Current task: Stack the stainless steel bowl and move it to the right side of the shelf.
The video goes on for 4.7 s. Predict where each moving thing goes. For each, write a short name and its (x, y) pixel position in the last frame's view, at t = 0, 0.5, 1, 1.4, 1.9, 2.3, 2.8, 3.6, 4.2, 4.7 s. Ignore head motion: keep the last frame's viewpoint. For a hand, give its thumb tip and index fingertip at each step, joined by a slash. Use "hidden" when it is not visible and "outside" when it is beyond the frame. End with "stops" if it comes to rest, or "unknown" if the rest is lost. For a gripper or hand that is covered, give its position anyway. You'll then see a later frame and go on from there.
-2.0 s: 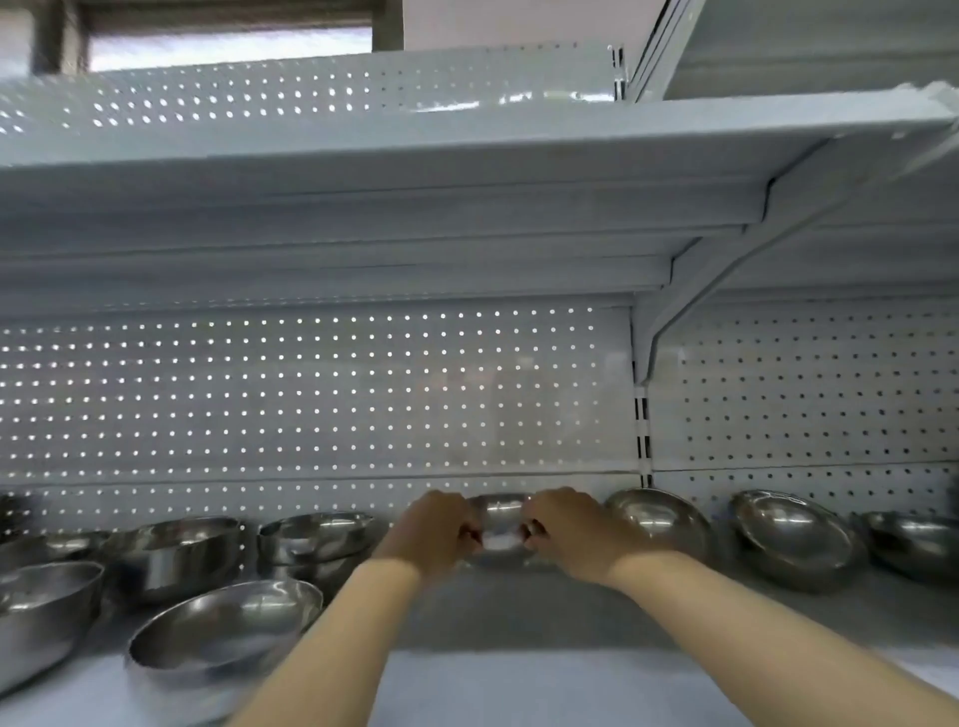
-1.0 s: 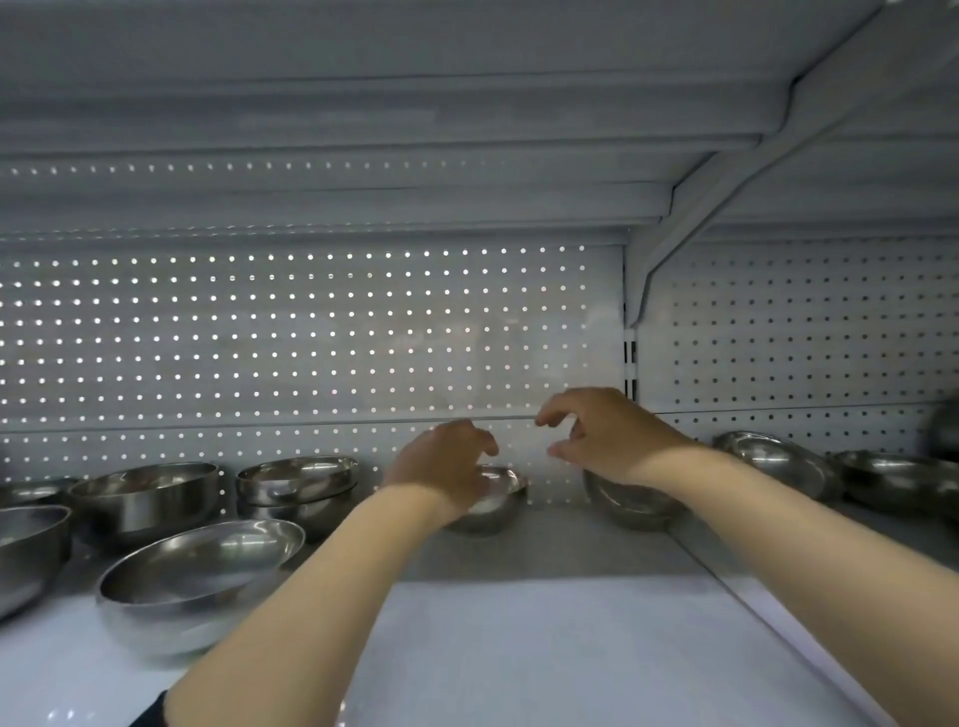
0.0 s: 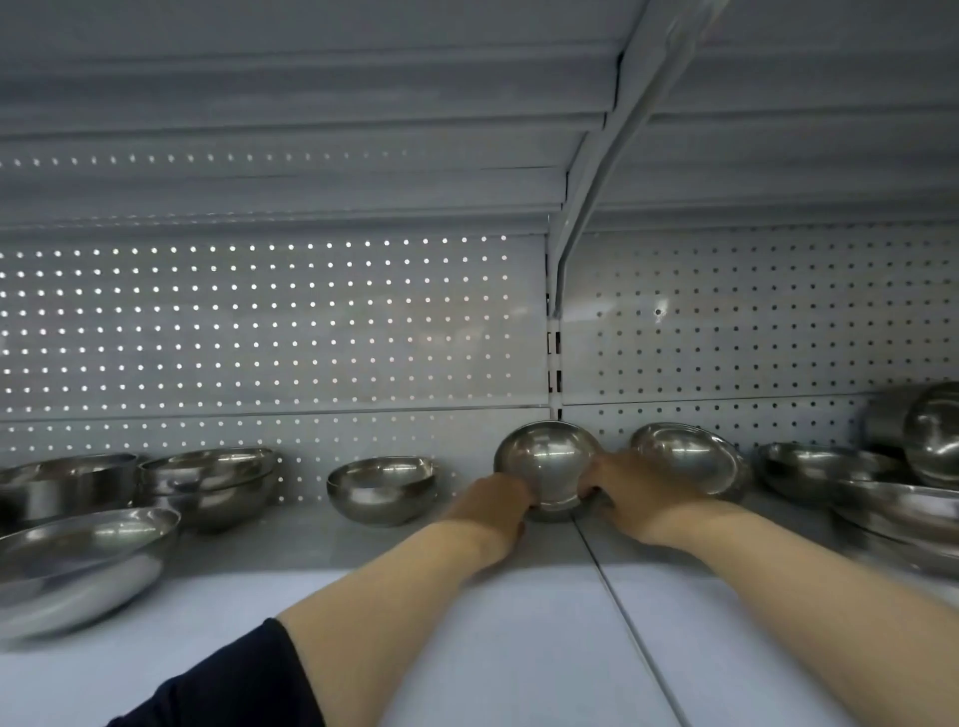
round steel bowl: (548, 469) (539, 477) (375, 512) (315, 571) (284, 570) stops
stack of two small steel bowls: (902, 528) (902, 528) (902, 528) (902, 528) (902, 528) outside (924, 537) (704, 455) (537, 476) (543, 474)
left hand: (516, 516)/(526, 498) (513, 493)/(515, 490) (317, 530)/(316, 535) (232, 602)/(241, 600) (440, 534)/(446, 481) (850, 565)/(760, 501) outside/(867, 549) (703, 510)/(671, 461) (539, 533)/(525, 499) (538, 424)/(535, 380)
right hand: (601, 494)/(572, 486) (573, 487)/(572, 497) (407, 521)/(408, 520) (324, 586)/(331, 593) (559, 504)/(543, 467) outside outside (783, 488)/(757, 473) (560, 499)/(564, 487) (684, 427)/(674, 406)

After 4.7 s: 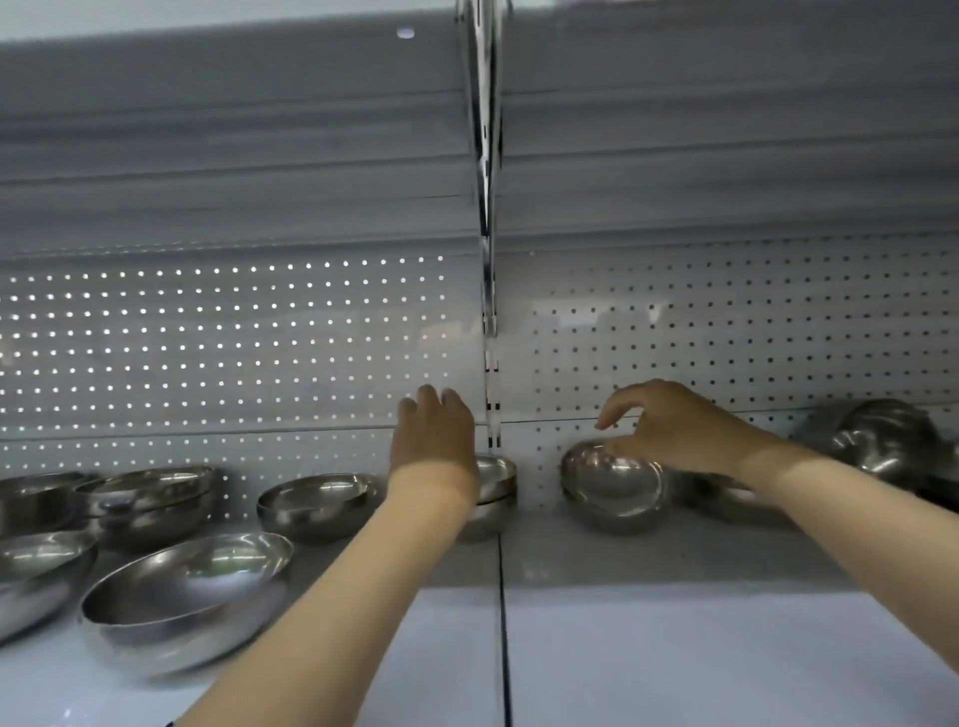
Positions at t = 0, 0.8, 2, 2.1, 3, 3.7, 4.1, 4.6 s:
round steel bowl: (616, 484) (615, 497) (428, 574) (430, 574) (357, 562) stops
left hand: (450, 447)/(453, 403) (587, 507)/(589, 505) (346, 602)/(389, 585) (352, 581)/(413, 538) outside/(944, 482) outside/(920, 508) outside/(950, 520) outside/(928, 517)
right hand: (596, 449)/(589, 428) (656, 521)/(663, 526) (445, 642)/(420, 589) (479, 635)/(450, 574) outside outside outside outside

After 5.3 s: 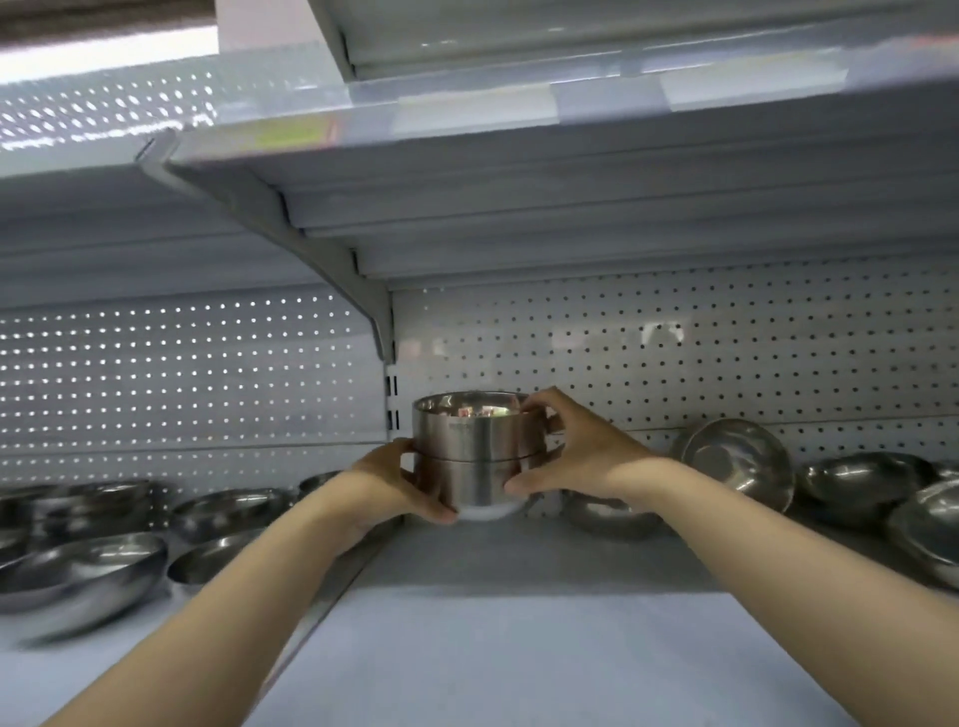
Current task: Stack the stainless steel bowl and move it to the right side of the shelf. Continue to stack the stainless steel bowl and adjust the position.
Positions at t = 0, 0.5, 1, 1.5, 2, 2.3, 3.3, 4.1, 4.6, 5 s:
stack of two deep straight-sided steel bowls: (479, 454) (482, 470) (485, 483) (487, 493) stops
round steel bowl: (611, 513) (611, 513) (611, 513) (611, 513) (611, 513) (621, 506) (532, 538) (419, 583) (392, 584) (392, 584)

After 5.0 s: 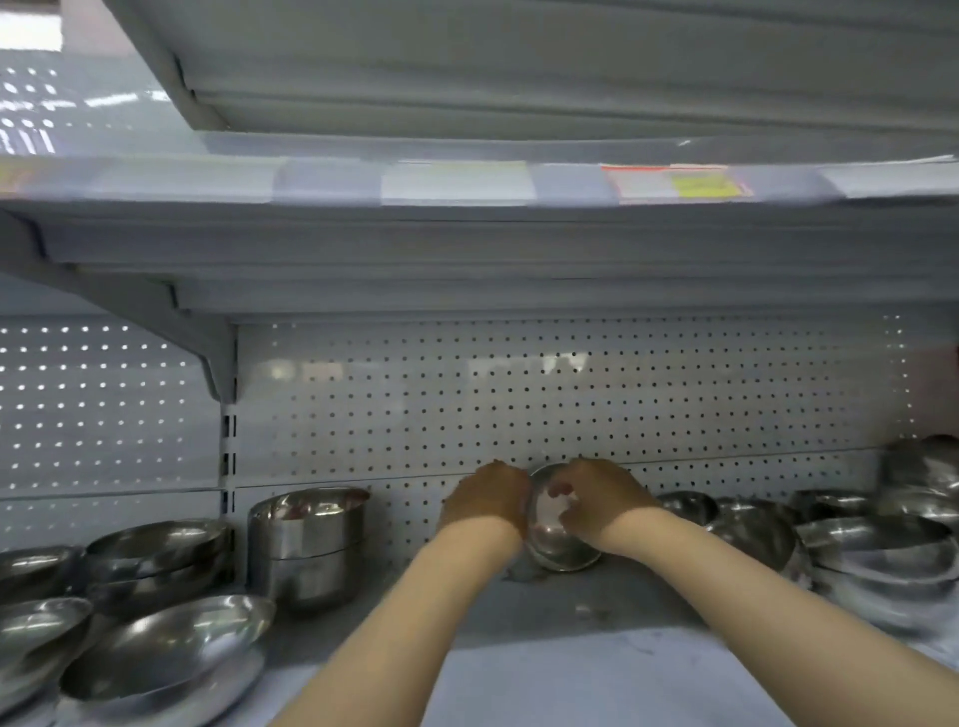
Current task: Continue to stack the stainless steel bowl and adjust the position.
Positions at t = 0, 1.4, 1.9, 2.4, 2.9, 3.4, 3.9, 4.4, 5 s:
straight-sided steel bowl: (560, 517) (551, 514) (509, 540) (455, 551) stops
round steel bowl: (752, 543) (752, 543) (752, 543) (752, 543) (752, 543) (737, 567) (650, 567) (432, 638) (444, 651)
left hand: (516, 503)/(524, 488) (512, 562)/(528, 539) (493, 541)/(497, 532) (434, 554)/(439, 546) (476, 522)/(478, 497) (740, 617)/(733, 596) (642, 587)/(642, 579) (413, 680)/(414, 662) (445, 674)/(461, 625)
right hand: (556, 504)/(540, 502) (596, 547)/(574, 541) (533, 547)/(530, 540) (467, 547)/(481, 547) (598, 530)/(578, 504) (811, 570)/(800, 589) (718, 584)/(719, 591) (488, 641)/(489, 649) (527, 656)/(489, 634)

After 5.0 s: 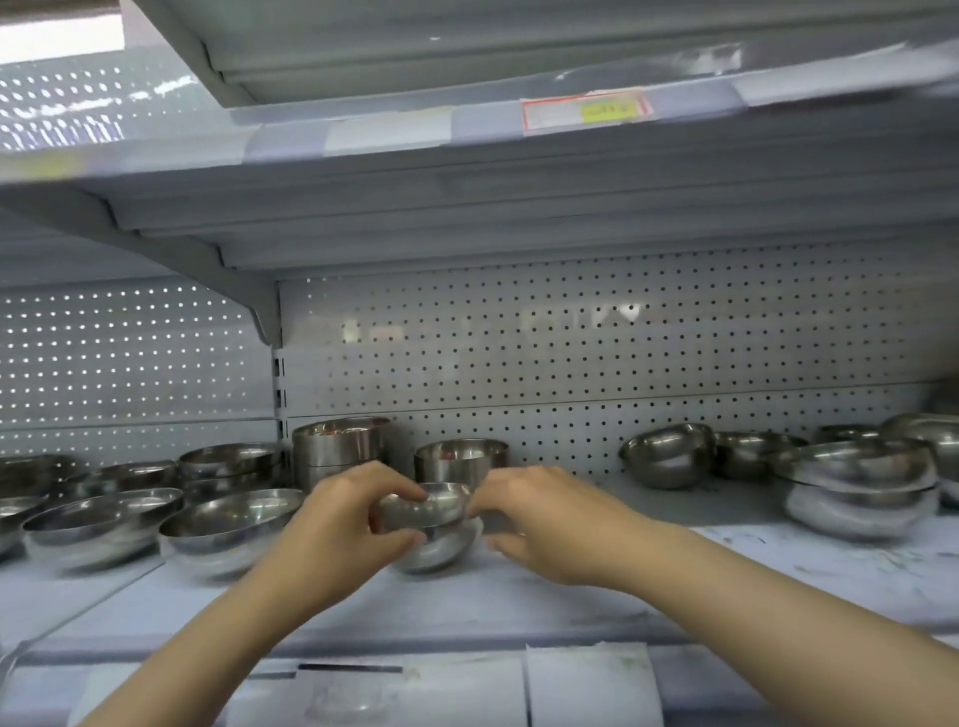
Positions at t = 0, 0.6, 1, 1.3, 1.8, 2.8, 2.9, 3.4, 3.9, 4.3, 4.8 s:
stack of two wide steel bowls: (856, 487) (856, 487) (878, 485) (873, 489) (759, 471) (628, 498) (584, 498) (537, 500) stops
small steel bowl: (668, 456) (668, 456) (668, 456) (668, 456) (668, 456) (668, 456) (668, 456) (668, 456) (688, 459) (647, 468) (624, 460)
left hand: (419, 536)/(431, 501) (649, 516)/(648, 492) (794, 466)/(786, 442) (839, 486)/(834, 489) (739, 466)/(731, 471) (625, 517)/(630, 501) (584, 518)/(589, 499) (621, 412)/(643, 387) (673, 455)/(663, 452) (633, 439)/(628, 438) (750, 413)/(749, 400)
right hand: (484, 527)/(457, 512) (697, 512)/(674, 493) (893, 460)/(861, 436) (891, 473)/(891, 477) (786, 456)/(786, 460) (692, 504)/(693, 498) (645, 504)/(648, 496) (668, 395)/(654, 381) (698, 460)/(681, 462) (672, 463)/(656, 469) (789, 400)/(763, 384)

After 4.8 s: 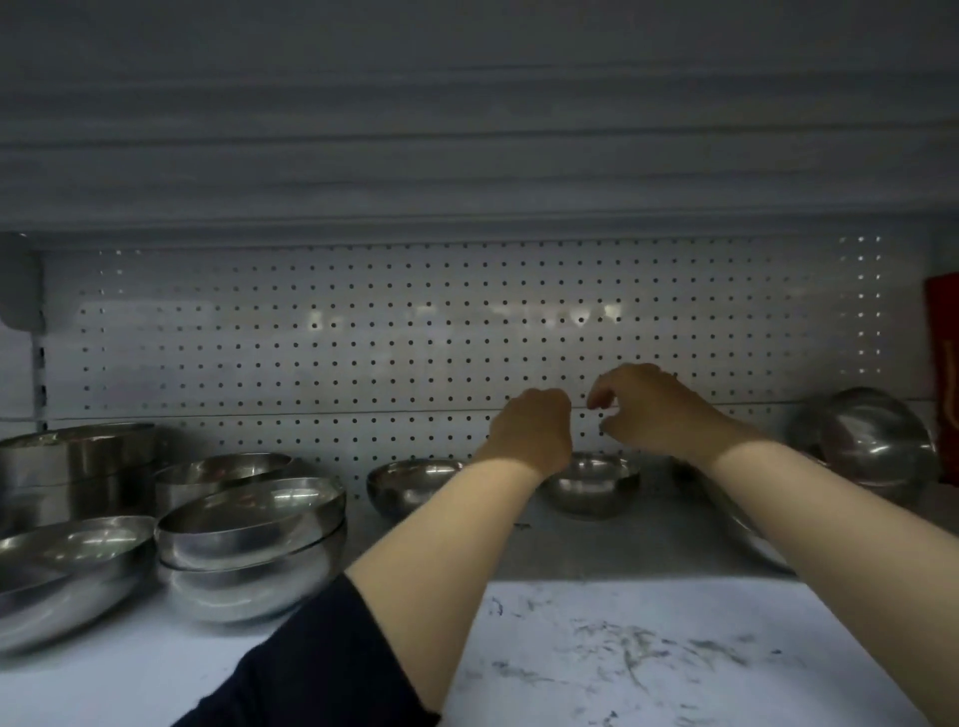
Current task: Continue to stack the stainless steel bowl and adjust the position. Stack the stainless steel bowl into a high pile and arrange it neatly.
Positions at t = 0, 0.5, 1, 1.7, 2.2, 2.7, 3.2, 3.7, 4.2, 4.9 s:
small steel bowl: (589, 484) (577, 487) (547, 487) (536, 482) stops
round steel bowl: (749, 525) (749, 525) (749, 525) (798, 509) (575, 521) (482, 548) (414, 552) stops
small steel bowl: (703, 468) (703, 468) (703, 468) (703, 468) (703, 468) (703, 468) (703, 468) (705, 475) (652, 471) (610, 479)
left hand: (555, 435)/(562, 419) (565, 486)/(559, 481) (534, 497)/(529, 498) (744, 539)/(734, 533) (545, 538)/(551, 525) (433, 575)/(443, 565) (702, 376)/(695, 353) (732, 480)/(742, 461) (688, 485)/(669, 471) (807, 390)/(810, 376)
right hand: (603, 421)/(583, 400) (597, 489)/(589, 489) (574, 492)/(575, 500) (854, 563)/(833, 564) (631, 547)/(631, 547) (526, 578)/(525, 579) (763, 411)/(747, 401) (766, 478)/(761, 476) (716, 469)/(710, 481) (854, 362)/(829, 345)

